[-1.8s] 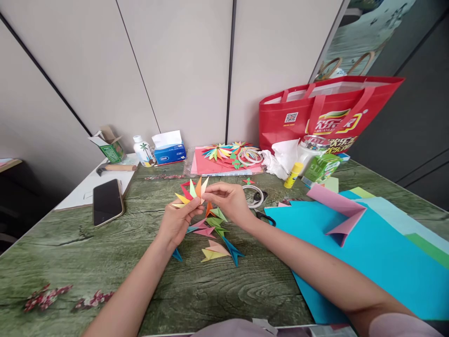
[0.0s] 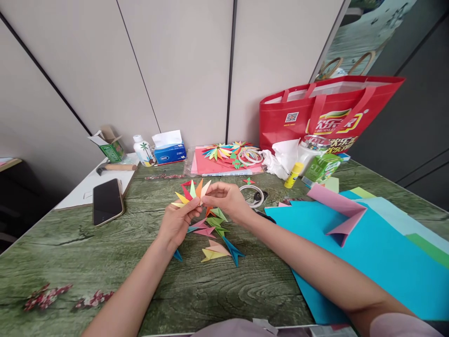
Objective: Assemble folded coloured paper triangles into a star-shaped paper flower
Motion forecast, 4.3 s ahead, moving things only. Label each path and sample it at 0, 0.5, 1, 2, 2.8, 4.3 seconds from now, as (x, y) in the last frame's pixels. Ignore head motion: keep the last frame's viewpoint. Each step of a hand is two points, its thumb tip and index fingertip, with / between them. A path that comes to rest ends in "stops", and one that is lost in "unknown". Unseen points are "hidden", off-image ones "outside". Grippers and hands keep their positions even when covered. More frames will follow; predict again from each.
multicoloured paper star flower: (192, 194) (191, 194) (191, 194) (191, 195) (192, 194) (200, 210)
left hand: (201, 199)/(200, 202) (201, 200)/(198, 203) (200, 200)/(197, 202) (201, 200)/(199, 202) (204, 202)/(202, 202) (198, 212)/(203, 206)
right hand: (203, 202)/(206, 196) (202, 199)/(205, 199) (201, 200)/(205, 201) (202, 198)/(206, 199) (202, 200)/(207, 198) (211, 203)/(206, 206)

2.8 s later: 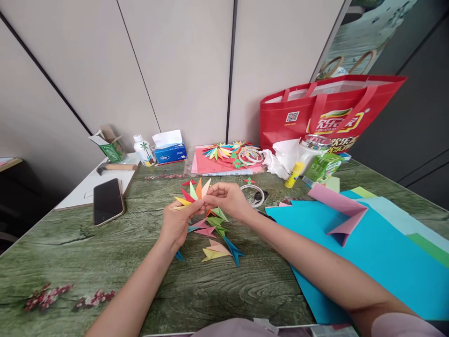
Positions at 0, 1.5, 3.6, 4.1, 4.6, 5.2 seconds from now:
multicoloured paper star flower: (193, 194) (201, 210) (190, 168) (169, 179) (168, 178) (184, 183)
left hand: (205, 202)/(202, 202) (199, 211)/(204, 206) unknown
right hand: (203, 200)/(208, 198) (212, 202)/(207, 206) (188, 171)/(192, 170) (165, 182)/(172, 181) (162, 184)/(174, 180) (190, 189)/(204, 178)

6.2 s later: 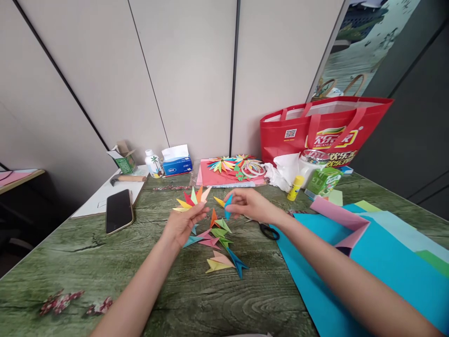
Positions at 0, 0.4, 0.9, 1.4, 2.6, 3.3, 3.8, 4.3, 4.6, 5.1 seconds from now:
multicoloured paper star flower: (193, 199) (198, 203) (203, 206) (204, 206) (201, 204) (183, 208) stops
blue folded paper triangle: (228, 206) (232, 216) (226, 205) (222, 208) stops
white tape roll: (254, 207) (254, 207) (254, 207) (254, 207) (245, 205) (225, 199) (215, 203) (209, 205) stops
black-handled scissors: (267, 229) (267, 229) (267, 229) (267, 229) (267, 229) (267, 229) (267, 229) (267, 229) (273, 228) (258, 217)
left hand: (205, 205)/(205, 203) (208, 211)/(210, 208) (214, 213)/(214, 211) (216, 215)/(214, 213) (210, 210)/(212, 209) (199, 203)/(207, 207) (208, 208)/(214, 205) (210, 211)/(217, 201) (207, 208)/(219, 207) (208, 208)/(217, 207)
right hand: (225, 213)/(224, 208) (233, 221)/(230, 215) (225, 211)/(227, 203) (218, 215)/(222, 206) (252, 216)/(251, 214) (234, 219)/(236, 216) (257, 225)/(247, 216) (268, 237)/(258, 215) (264, 226)/(257, 217) (268, 225)/(255, 215)

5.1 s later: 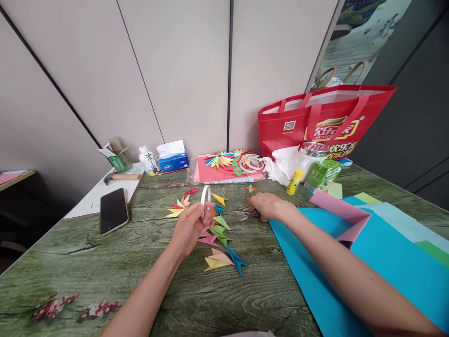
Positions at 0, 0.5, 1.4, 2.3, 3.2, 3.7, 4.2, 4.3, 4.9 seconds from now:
white tape roll: (206, 200) (205, 199) (217, 206) (213, 196) (218, 197) (217, 198) (221, 201) (221, 208) (224, 201)
black-handled scissors: (256, 213) (241, 185) (233, 197) (248, 215) (243, 216) (242, 216) (245, 195) (244, 193) (243, 190)
left hand: (204, 206)/(214, 204) (201, 203)/(209, 210) (218, 223)/(227, 222) (211, 211)/(211, 211) (212, 217)/(212, 219) (212, 216)/(212, 218) (215, 217)/(213, 216) (218, 220)/(216, 215) (225, 225)/(220, 217)
right hand: (267, 220)/(254, 211) (246, 189)/(236, 179) (219, 203)/(225, 192) (247, 223)/(239, 225) (240, 215)/(235, 227) (238, 216)/(235, 227) (227, 203)/(233, 197) (225, 195)/(233, 190) (228, 187)/(235, 185)

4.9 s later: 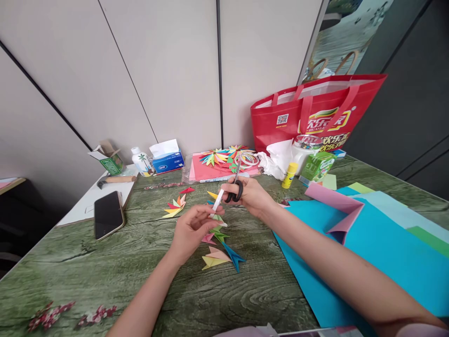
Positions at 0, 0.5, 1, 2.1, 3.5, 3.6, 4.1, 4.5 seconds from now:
white tape roll: (218, 199) (212, 192) (210, 189) (201, 190) (241, 198) stops
black-handled scissors: (235, 187) (235, 188) (233, 215) (244, 200) (261, 211) stops
small white tape piece: hidden hidden hidden (204, 203) (211, 197) (211, 196) (211, 198) (229, 179)
small white tape piece: (217, 217) (213, 215) (211, 211) (213, 206) hidden hidden hidden (194, 197)
left hand: (219, 224)/(215, 216) (211, 217)/(203, 214) (210, 216)/(201, 212) (208, 214)/(202, 212) (186, 198)/(204, 197) (188, 199)/(205, 197) (192, 201)/(207, 197) (200, 205)/(199, 195)
right hand: (221, 186)/(229, 183) (227, 180)/(227, 189) (227, 219)/(229, 229) (239, 215)/(236, 198) (215, 201)/(215, 198) (214, 200)/(216, 200) (216, 200)/(217, 202) (226, 189)/(224, 181)

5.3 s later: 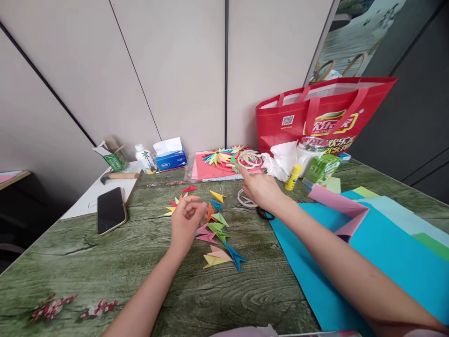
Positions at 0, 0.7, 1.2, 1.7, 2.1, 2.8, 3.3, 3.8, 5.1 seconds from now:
multicoloured paper star flower: (173, 205) (173, 205) (173, 205) (176, 203) (171, 195) (191, 195) (196, 195) (198, 199) (205, 202)
small white tape piece: (234, 163) (226, 183) (225, 174) (185, 172) hidden hidden hidden (210, 204) (216, 206)
left hand: (205, 205)/(198, 201) (176, 203)/(166, 198) (172, 208)/(163, 199) (167, 208)/(156, 202) (167, 205)/(153, 203) (200, 202)/(200, 199) (203, 203)/(206, 204) (208, 207)/(210, 208) (214, 210)/(214, 209)
right hand: (246, 186)/(239, 168) (242, 202)/(233, 186) (237, 194)/(233, 176) (181, 199)/(188, 180) (177, 203)/(190, 180) (200, 203)/(214, 170) (204, 204)/(218, 163) (223, 203)/(226, 207) (221, 205)/(227, 205)

